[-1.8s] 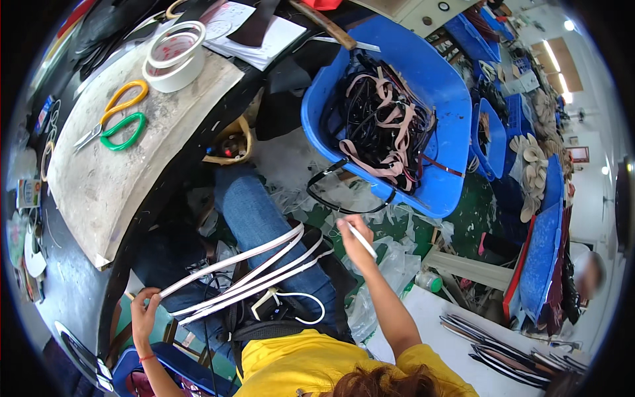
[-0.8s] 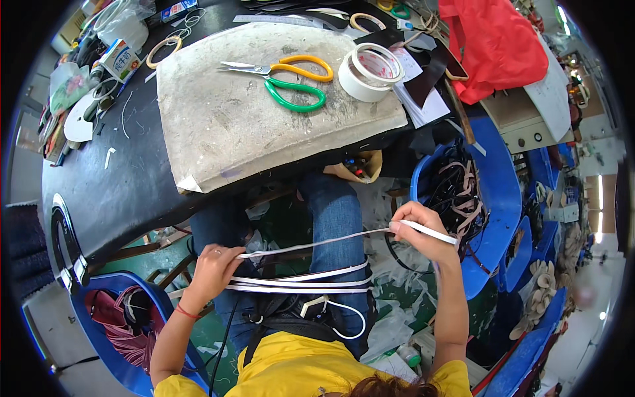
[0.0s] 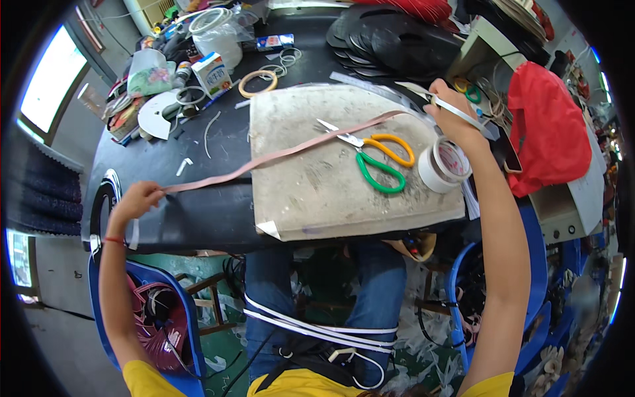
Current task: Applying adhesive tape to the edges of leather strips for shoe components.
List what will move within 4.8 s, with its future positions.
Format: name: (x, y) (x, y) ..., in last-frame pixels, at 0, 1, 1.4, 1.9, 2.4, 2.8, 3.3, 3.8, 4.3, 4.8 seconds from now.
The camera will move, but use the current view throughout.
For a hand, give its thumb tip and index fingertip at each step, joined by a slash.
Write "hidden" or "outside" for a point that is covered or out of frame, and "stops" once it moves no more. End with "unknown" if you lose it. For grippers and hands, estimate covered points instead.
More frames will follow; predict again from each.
thin white tape roll: (462, 116) (485, 327) (537, 343) (396, 355) (409, 314) (430, 315) (427, 322) (417, 322) (400, 324) (412, 319)
pink leather strip: (290, 151) (276, 146) stops
pink leather strip: hidden (492, 297) (530, 314) (356, 316) (336, 274) (339, 285) (398, 305) (376, 306) (370, 308) (378, 308)
left hand: (159, 195)/(156, 199) (290, 231)/(307, 215) (355, 284)/(373, 273) (297, 250)/(310, 258) (354, 276)/(371, 279) (319, 258)/(336, 273) (393, 308)/(394, 301) (362, 306)/(368, 297) (365, 307)/(370, 296) (367, 305)/(366, 302)
right hand: (431, 108)/(439, 97) (484, 306)/(490, 310) (544, 312)/(549, 313) (386, 329)/(398, 323) (391, 298)/(404, 279) (407, 308)/(412, 293) (416, 299)/(409, 296) (398, 302)/(402, 283) (373, 310)/(379, 291) (392, 307)/(392, 304)

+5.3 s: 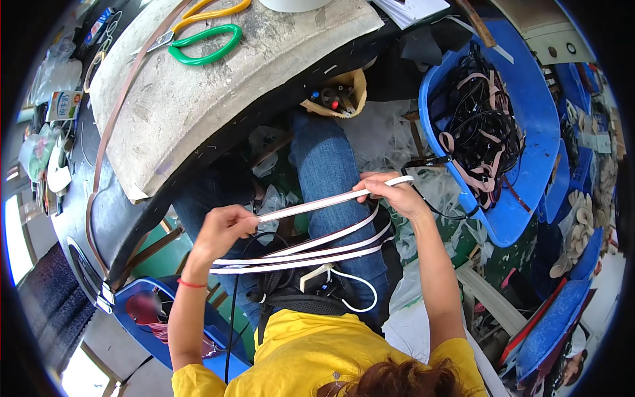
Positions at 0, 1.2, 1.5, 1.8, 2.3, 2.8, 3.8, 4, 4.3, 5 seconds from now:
thin white tape roll: (397, 181) (397, 178) (397, 180) (397, 181) (368, 228) (465, 74) (533, 179) (517, 195) (510, 185) (394, 234)
pink leather strip: (308, 206) (319, 204) (298, 214) (290, 216) (282, 226) (208, 195) (142, 71) stops
pink leather strip: hidden hidden hidden hidden hidden hidden (483, 181) (477, 181) (471, 179) (468, 194)
left hand: (254, 221)/(254, 223) (285, 217)/(276, 223) (239, 232)/(233, 238) (218, 240)/(214, 246) (240, 254)/(240, 249) (134, 268)/(134, 259) (101, 225)/(94, 211) (119, 212)/(115, 193) (134, 214)/(133, 195) (272, 290)/(204, 212)
right hand: (367, 184)/(355, 191) (365, 186)/(353, 191) (363, 187)/(351, 192) (365, 194)/(361, 191) (327, 217)/(335, 194) (371, 92)/(386, 73) (515, 149)/(523, 144) (501, 172)/(507, 169) (505, 161)/(512, 162) (310, 275)/(317, 253)

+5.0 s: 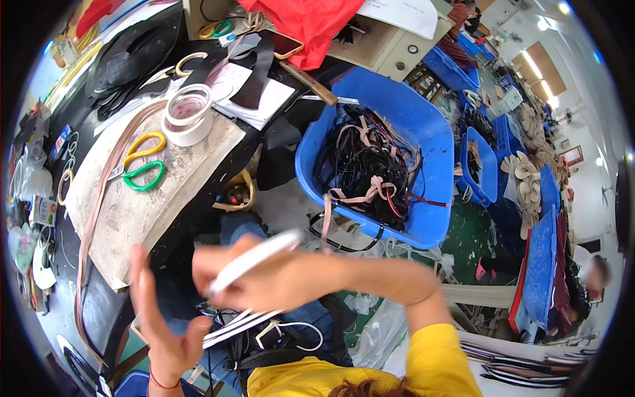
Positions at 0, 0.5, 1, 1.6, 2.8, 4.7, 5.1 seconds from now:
thin white tape roll: (256, 260) (278, 275) (305, 222) (302, 249) (301, 236) (300, 238) (329, 244)
pink leather strip: (326, 220) (264, 309) (262, 259) (263, 267) (263, 266) (235, 285) (234, 285)
left hand: (202, 313)/(156, 267) (244, 301)/(243, 275) (244, 278)/(245, 275) (251, 273)/(258, 269) (247, 276)/(246, 281) (196, 306)/(196, 314) (208, 308)/(208, 313)
right hand: (216, 294)/(215, 281) (247, 300)/(244, 289) (269, 238)/(270, 227) (272, 251)/(257, 235) (278, 244)/(273, 254) (273, 255)/(273, 256) (297, 238)/(300, 232)

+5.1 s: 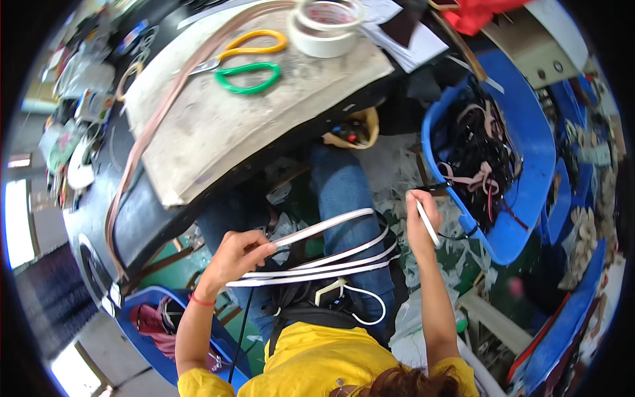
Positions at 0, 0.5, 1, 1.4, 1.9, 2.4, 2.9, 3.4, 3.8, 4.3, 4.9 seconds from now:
thin white tape roll: (428, 223) (437, 196) outside (526, 94) (535, 208) (504, 169) hidden hidden (538, 208) (507, 192) hidden
pink leather strip: (313, 229) (275, 245) (161, 122) (167, 93) stops
pink leather strip: hidden hidden hidden hidden (484, 124) (482, 125) hidden hidden (501, 191) (493, 186) hidden
left hand: (276, 247)/(272, 252) (198, 272)/(189, 257) (105, 231)/(107, 242) (103, 241)/(98, 233) (148, 214)/(146, 193) (158, 229)/(160, 212) (166, 227)/(166, 208) (173, 244)/(170, 227) (172, 248)/(170, 230) (187, 243)/(188, 227) (212, 239)/(215, 221)
right hand: (398, 203)/(403, 198) (390, 209)/(397, 194) outside (492, 64)/(500, 60) (523, 181)/(528, 181) (503, 150)/(509, 154) unknown

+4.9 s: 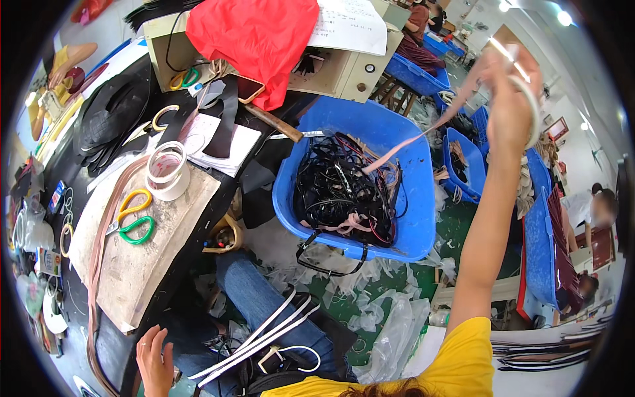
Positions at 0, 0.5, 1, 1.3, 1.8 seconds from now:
thin white tape roll: (524, 112) (324, 318) (307, 259) (314, 254) (315, 279)
pink leather strip: (429, 129) (260, 346) (222, 317) (220, 311) (209, 322)
left hand: (166, 348)/(162, 334) (238, 349)/(236, 333) (171, 359)/(172, 359) (172, 353)/(172, 356) (179, 347)/(181, 347)
right hand: (488, 64)/(505, 59) (255, 346)/(238, 330) (278, 272)/(275, 260) (291, 253)/(292, 241) (292, 275)/(293, 266)

